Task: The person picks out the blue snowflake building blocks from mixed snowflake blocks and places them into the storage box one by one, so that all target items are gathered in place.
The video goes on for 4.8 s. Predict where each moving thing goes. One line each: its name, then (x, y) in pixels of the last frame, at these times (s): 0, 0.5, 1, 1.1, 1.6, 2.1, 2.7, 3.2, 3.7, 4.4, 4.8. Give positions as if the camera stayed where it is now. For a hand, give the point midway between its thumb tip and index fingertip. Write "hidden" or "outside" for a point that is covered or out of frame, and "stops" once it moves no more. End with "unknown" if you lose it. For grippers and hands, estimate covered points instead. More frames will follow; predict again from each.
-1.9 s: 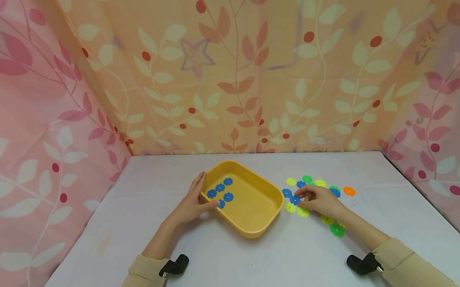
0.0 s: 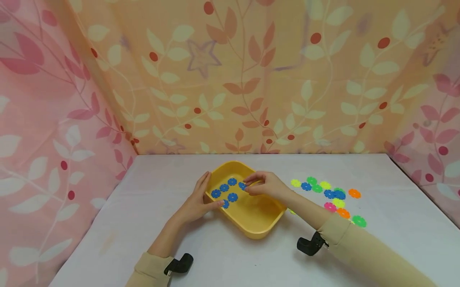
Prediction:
right hand: (244, 186) (239, 193) (243, 195) (242, 194) (240, 191) (240, 184) (284, 171) (298, 190) (294, 195) stops

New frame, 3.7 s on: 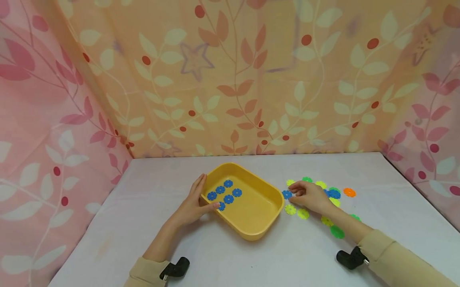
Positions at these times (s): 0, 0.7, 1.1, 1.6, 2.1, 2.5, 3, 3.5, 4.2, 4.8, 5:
blue snowflake block: (287, 195) (287, 195) (287, 194) (286, 188) (272, 176) (244, 192) (233, 216) stops
right hand: (289, 195) (287, 195) (288, 195) (288, 188) (275, 177) (245, 191) (233, 217) (230, 217) stops

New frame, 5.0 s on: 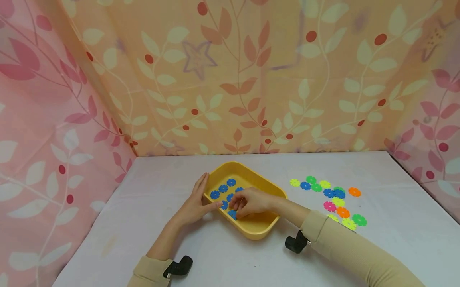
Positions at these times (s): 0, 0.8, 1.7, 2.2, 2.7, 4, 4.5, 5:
blue snowflake block: hidden (306, 186) (306, 186) (306, 186) (304, 186) (293, 179) (262, 179) (238, 196)
right hand: (232, 214) (252, 186) (311, 179) (310, 186) (307, 187) (298, 180) (267, 179) (241, 195)

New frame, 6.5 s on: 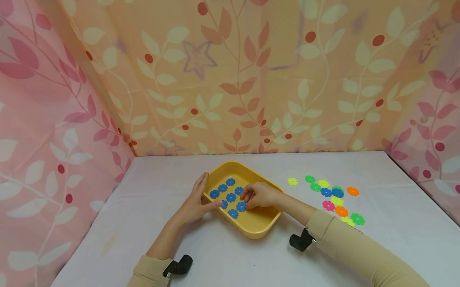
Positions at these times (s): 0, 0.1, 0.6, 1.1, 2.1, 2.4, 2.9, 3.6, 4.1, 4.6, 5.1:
blue snowflake block: (338, 193) (338, 193) (338, 193) (338, 193) (338, 193) (338, 193) (338, 192) (335, 191) (335, 191) (322, 185) (279, 181)
right hand: (243, 205) (243, 205) (241, 204) (244, 190) (333, 183) (339, 187) (340, 194) (337, 193) (338, 192) (325, 186) (281, 182)

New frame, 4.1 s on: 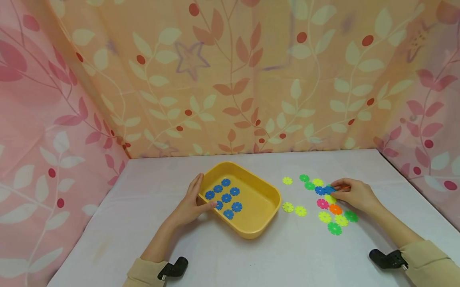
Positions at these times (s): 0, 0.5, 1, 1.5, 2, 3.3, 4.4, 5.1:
blue snowflake block: (328, 190) (316, 183) (273, 180) (238, 189) (238, 195) (243, 200) stops
right hand: (331, 191) (318, 185) (275, 181) (241, 189) (238, 196) (243, 200) (279, 182) (325, 183)

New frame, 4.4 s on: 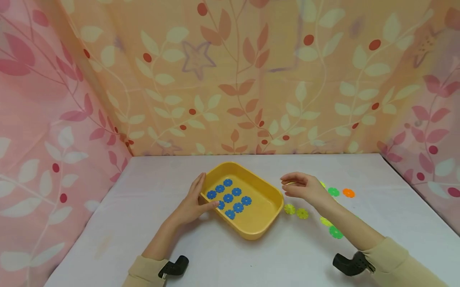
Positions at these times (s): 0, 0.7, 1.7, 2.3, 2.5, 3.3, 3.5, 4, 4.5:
blue snowflake block: (322, 194) (322, 194) (322, 193) (321, 193) (319, 192) (255, 196) (246, 204) (243, 223) (246, 225)
right hand: (282, 183) (327, 186) (324, 194) (322, 194) (321, 192) (258, 196) (248, 204) (245, 222) (246, 225)

